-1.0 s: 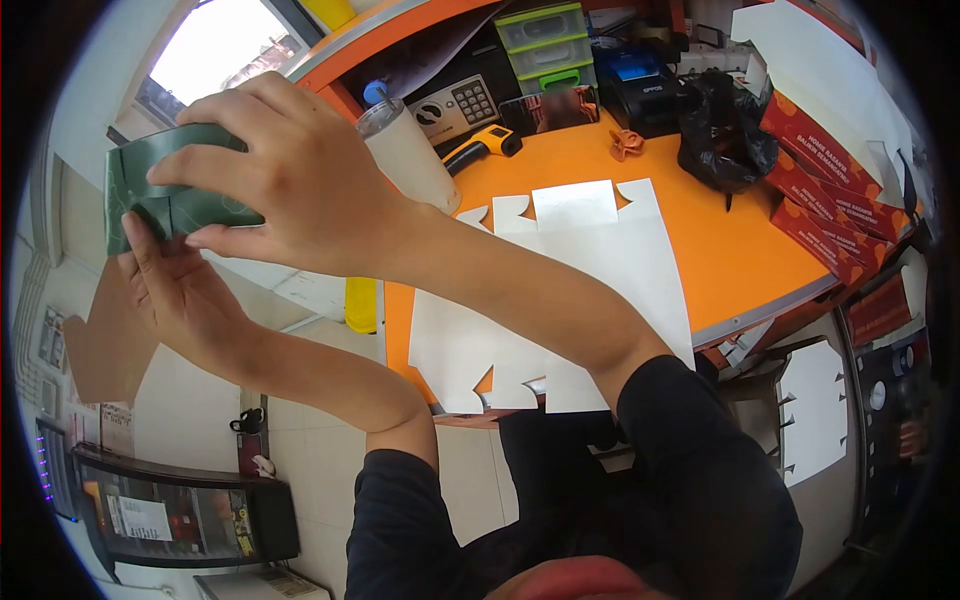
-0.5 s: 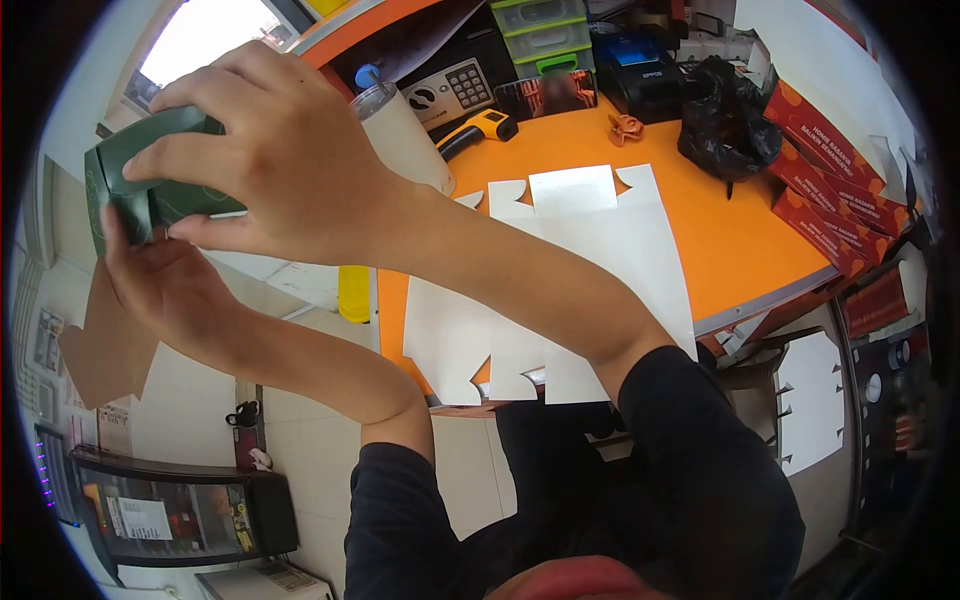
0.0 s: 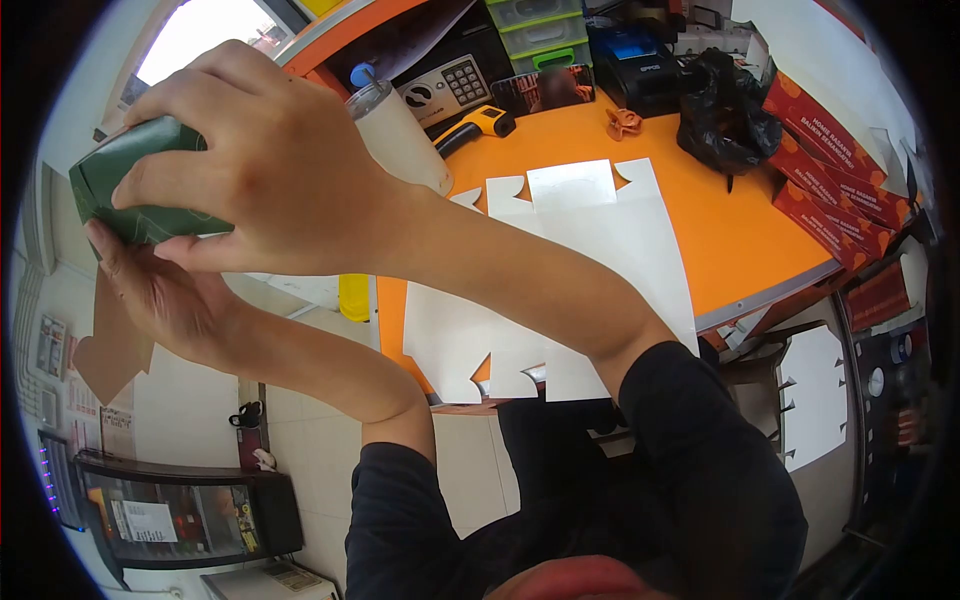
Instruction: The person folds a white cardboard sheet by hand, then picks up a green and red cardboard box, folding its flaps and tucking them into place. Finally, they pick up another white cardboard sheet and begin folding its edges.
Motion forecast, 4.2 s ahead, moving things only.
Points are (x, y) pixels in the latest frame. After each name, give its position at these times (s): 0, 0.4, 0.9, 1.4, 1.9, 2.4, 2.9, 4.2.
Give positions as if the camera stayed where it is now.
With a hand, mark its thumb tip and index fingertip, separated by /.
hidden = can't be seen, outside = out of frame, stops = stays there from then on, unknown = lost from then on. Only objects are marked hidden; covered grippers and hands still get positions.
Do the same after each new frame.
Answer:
green cardboard box: (132, 195) (134, 185) (132, 186) (131, 182) (147, 184) (130, 188) (150, 203) (468, 203)
left hand: (91, 248)/(111, 192) (96, 237)/(115, 177) (103, 226)/(122, 181) (95, 242)/(113, 187) (100, 230)/(121, 177) (102, 215)/(121, 180) (127, 208)/(124, 187) (209, 116)/(203, 45)
right hand: (174, 241)/(156, 204) (178, 225)/(160, 196) (175, 223)/(164, 199) (173, 227)/(163, 199) (172, 223)/(123, 148) (174, 213)/(118, 135) (185, 224)/(135, 174) (685, 195)/(653, 169)

